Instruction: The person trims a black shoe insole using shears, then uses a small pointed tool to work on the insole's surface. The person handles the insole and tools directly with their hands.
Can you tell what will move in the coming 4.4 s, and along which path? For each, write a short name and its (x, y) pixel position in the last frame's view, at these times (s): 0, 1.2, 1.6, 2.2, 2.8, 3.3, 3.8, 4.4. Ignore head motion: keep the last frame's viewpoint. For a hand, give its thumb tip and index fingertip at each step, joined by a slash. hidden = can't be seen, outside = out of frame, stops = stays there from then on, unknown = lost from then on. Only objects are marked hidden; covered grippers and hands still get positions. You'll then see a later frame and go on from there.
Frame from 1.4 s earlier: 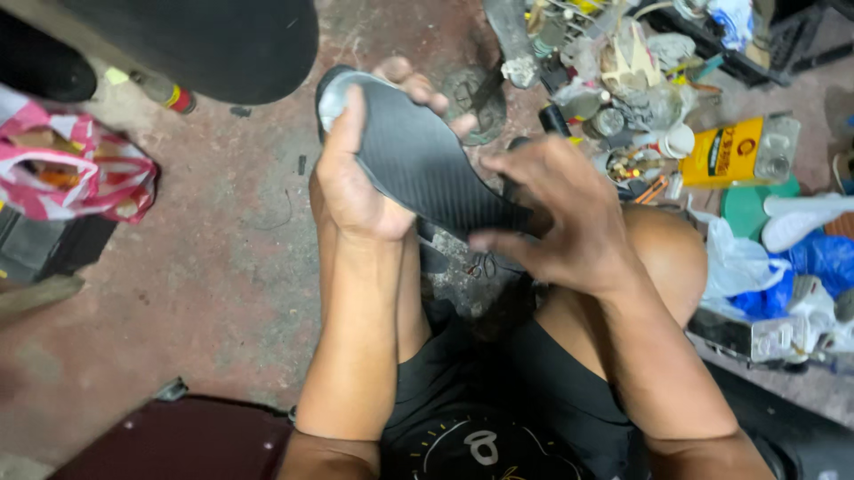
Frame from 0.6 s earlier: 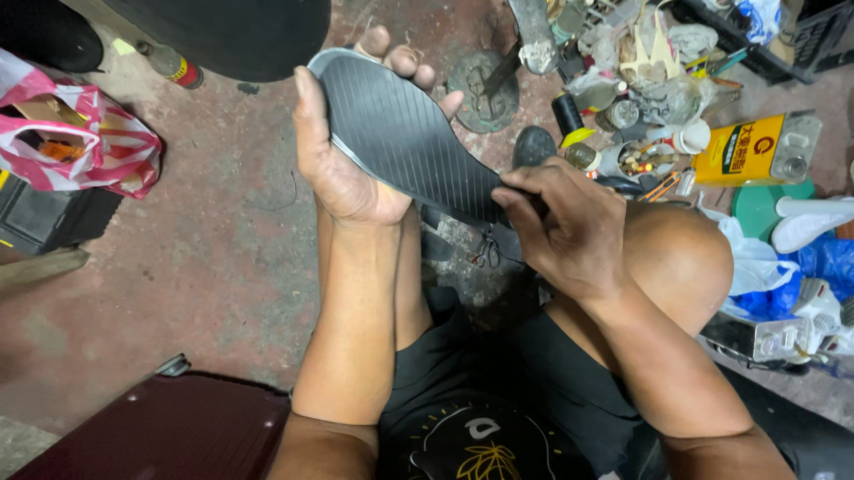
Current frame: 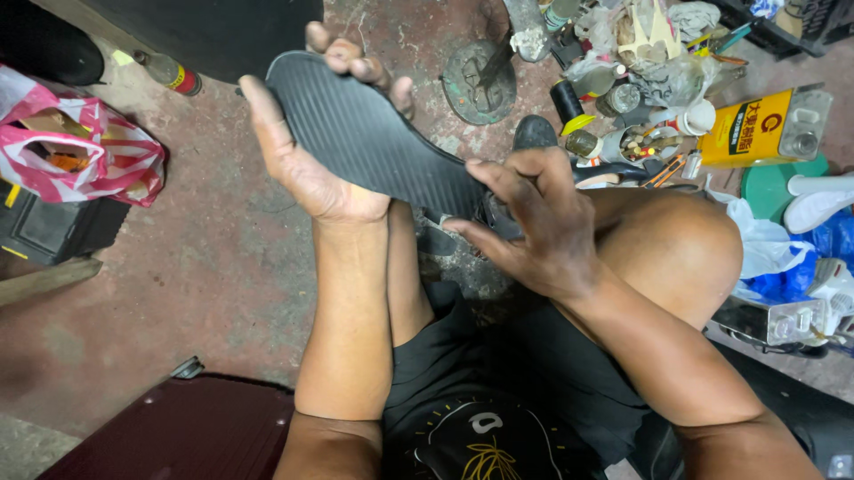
black ribbed shoe insole: (371, 139) (382, 144) (390, 146) (403, 134) (409, 138) (400, 159) (416, 126) (454, 139)
left hand: (242, 86)/(319, 53) (264, 87)/(337, 81) (286, 85)/(350, 84) (349, 86)/(382, 30) (377, 78)/(388, 65) (354, 99)/(376, 77) (416, 93)/(377, 53) (471, 114)/(436, 66)
right hand: (451, 227)/(476, 165) (477, 201)/(465, 160) (478, 195)/(465, 172) (490, 193)/(485, 167) (486, 200)/(474, 169) (491, 233)/(474, 179) (491, 209)/(484, 166) (485, 206)/(482, 196)

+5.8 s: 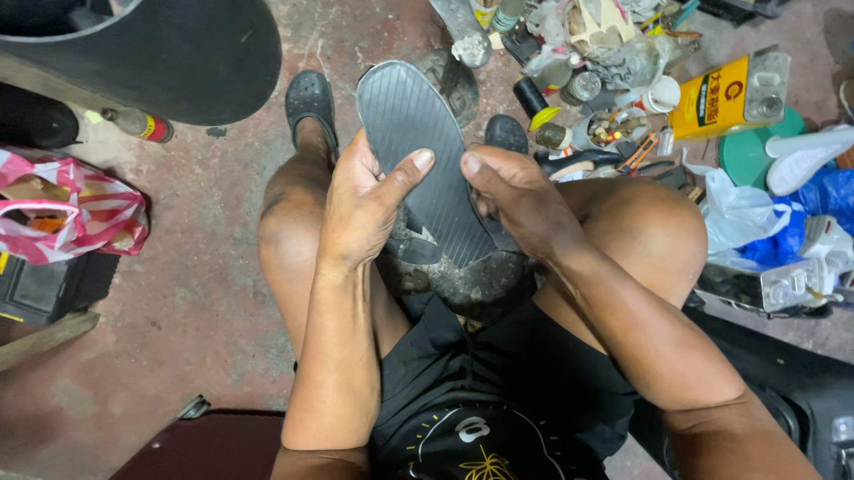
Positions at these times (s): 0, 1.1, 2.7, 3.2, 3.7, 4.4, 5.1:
black ribbed shoe insole: (424, 163) (419, 173) (442, 177) (415, 159) (406, 108) (491, 128) (508, 107)
left hand: (428, 157)/(421, 120) (430, 174)/(410, 128) (515, 203)/(482, 188) (432, 153)/(395, 140) (418, 120)/(376, 102) (501, 147)/(482, 110) (519, 118)/(502, 89)
right hand: (470, 161)/(460, 187) (452, 198)/(438, 204) unknown

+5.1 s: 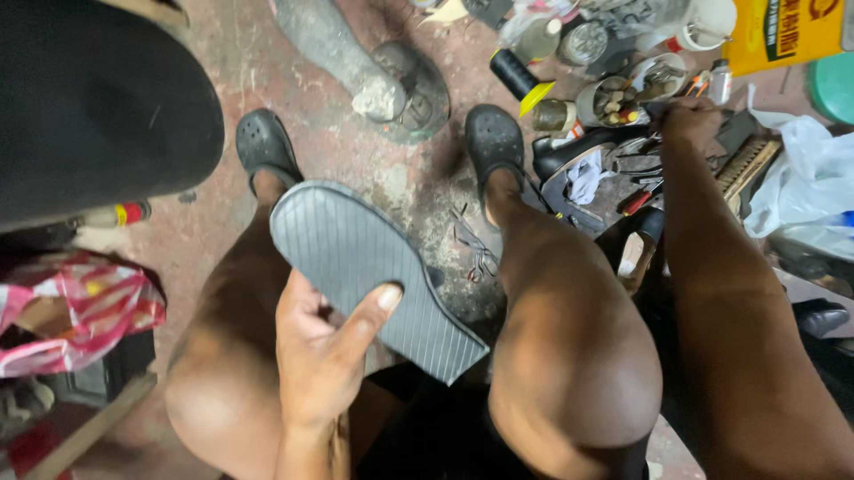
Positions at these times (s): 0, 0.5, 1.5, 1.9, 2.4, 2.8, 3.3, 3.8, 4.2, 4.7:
black ribbed shoe insole: (374, 277) (415, 367) outside outside outside outside outside outside outside outside
left hand: (390, 293)/(363, 247) (433, 380)/(411, 326) outside outside outside outside outside outside outside outside
right hand: (675, 59)/(659, 71) (748, 213)/(753, 215) outside outside outside outside outside outside outside outside

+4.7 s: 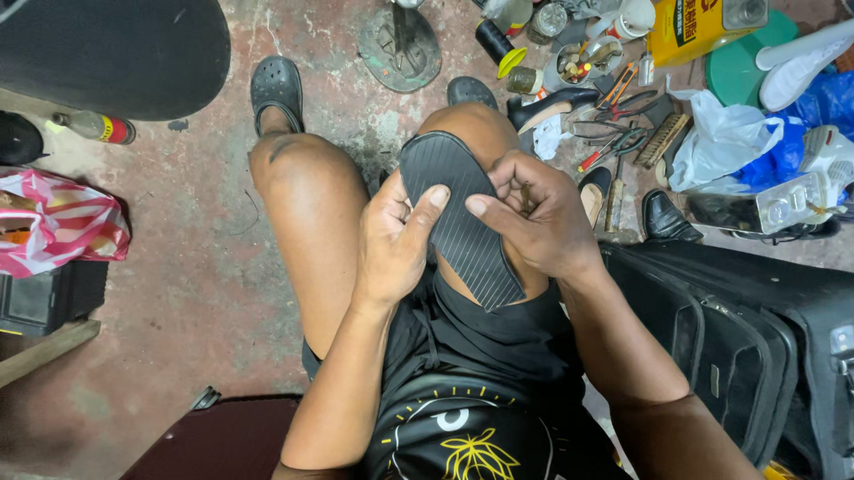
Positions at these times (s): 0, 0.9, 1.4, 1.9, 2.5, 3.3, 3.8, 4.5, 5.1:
black ribbed shoe insole: (460, 220) (463, 220) (452, 199) (473, 200) (494, 209) (490, 214) (498, 220) (496, 211) (474, 186)
thin pointed wooden stick: hidden hidden hidden hidden hidden hidden (616, 273) (593, 207) (471, 192)
left hand: (440, 192)/(447, 168) (443, 192)/(447, 167) (441, 186)/(436, 165) (452, 193)/(433, 167) (480, 218)/(471, 177) (509, 284)/(511, 213) (521, 307)/(510, 217) (524, 292)/(508, 201) (513, 268)/(500, 213)
right hand: (474, 205)/(496, 200) (494, 182)/(498, 198) (462, 249)/(501, 241) (486, 246)/(523, 236) (501, 254)/(536, 247) (515, 290)/(542, 260) (671, 225)/(598, 269) (596, 212)/(587, 202) (477, 194)/(472, 181)

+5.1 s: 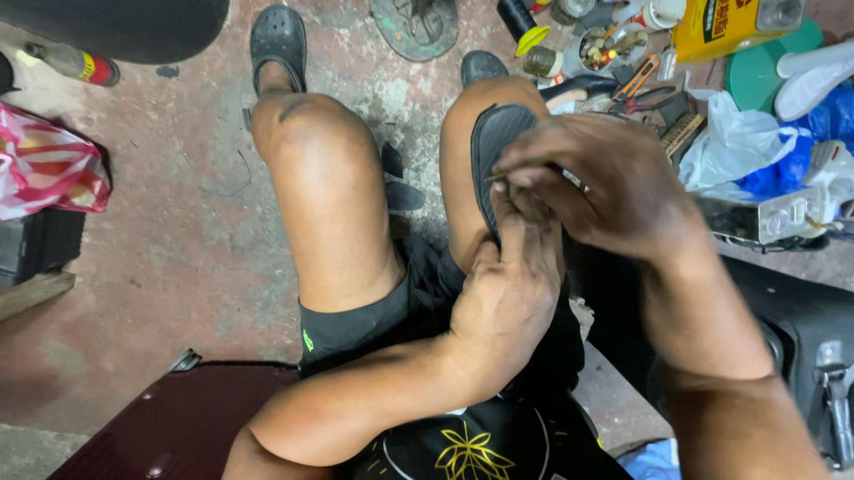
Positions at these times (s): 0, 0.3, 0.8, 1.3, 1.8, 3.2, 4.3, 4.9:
black ribbed shoe insole: (502, 167) (515, 205) (517, 217) (516, 214) (519, 199) (517, 184) stops
thin pointed wooden stick: (504, 173) (488, 173) (464, 171) (461, 169) (464, 140) (483, 90) (508, 62) (522, 65)
left hand: (532, 256)/(526, 198) (531, 268)/(525, 206) (523, 273)/(522, 211) (527, 266)/(524, 206) (524, 263)/(527, 200) (515, 257)/(528, 190) stops
right hand: (510, 176)/(508, 161) (484, 181)/(483, 161) (483, 202)/(482, 179) (475, 184)/(464, 159) (483, 157)/(486, 141) (480, 113)/(492, 99) (498, 74)/(504, 66) (515, 78)/(521, 70)

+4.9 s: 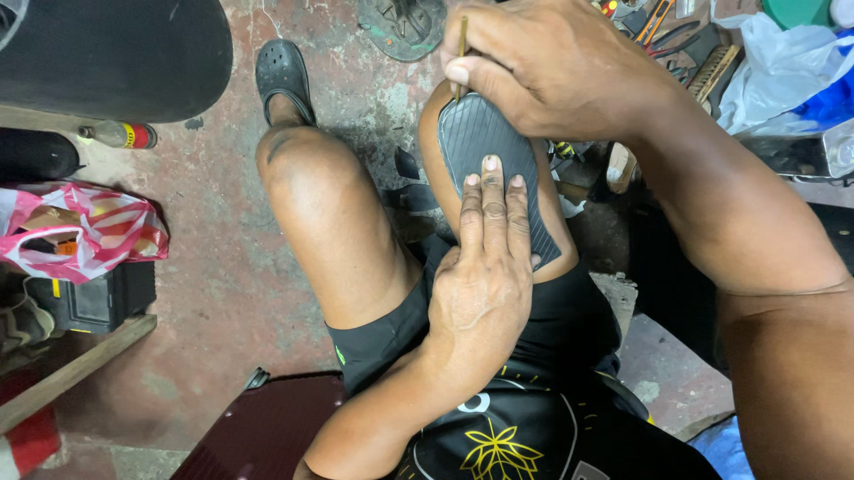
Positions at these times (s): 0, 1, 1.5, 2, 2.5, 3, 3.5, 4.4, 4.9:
thin pointed wooden stick: (462, 56) (471, 55) (474, 60) (501, 63) (511, 69) (536, 86) (539, 76) (503, 66) (530, 73)
left hand: (505, 243)/(508, 175) (508, 241)/(508, 173) (532, 254)/(512, 174) (537, 254)/(510, 173) (540, 255)/(513, 174) (540, 254)/(516, 173) (537, 257)/(515, 174) (532, 254)/(513, 172) (541, 255)/(517, 172)
right hand: (457, 71)/(464, 60) (464, 66)/(468, 63) (467, 78)/(476, 67) (489, 73)/(499, 64) (500, 76)/(508, 69) (517, 90)/(527, 87) (515, 77)/(523, 71) (495, 70)/(504, 73) (522, 76)/(527, 76)

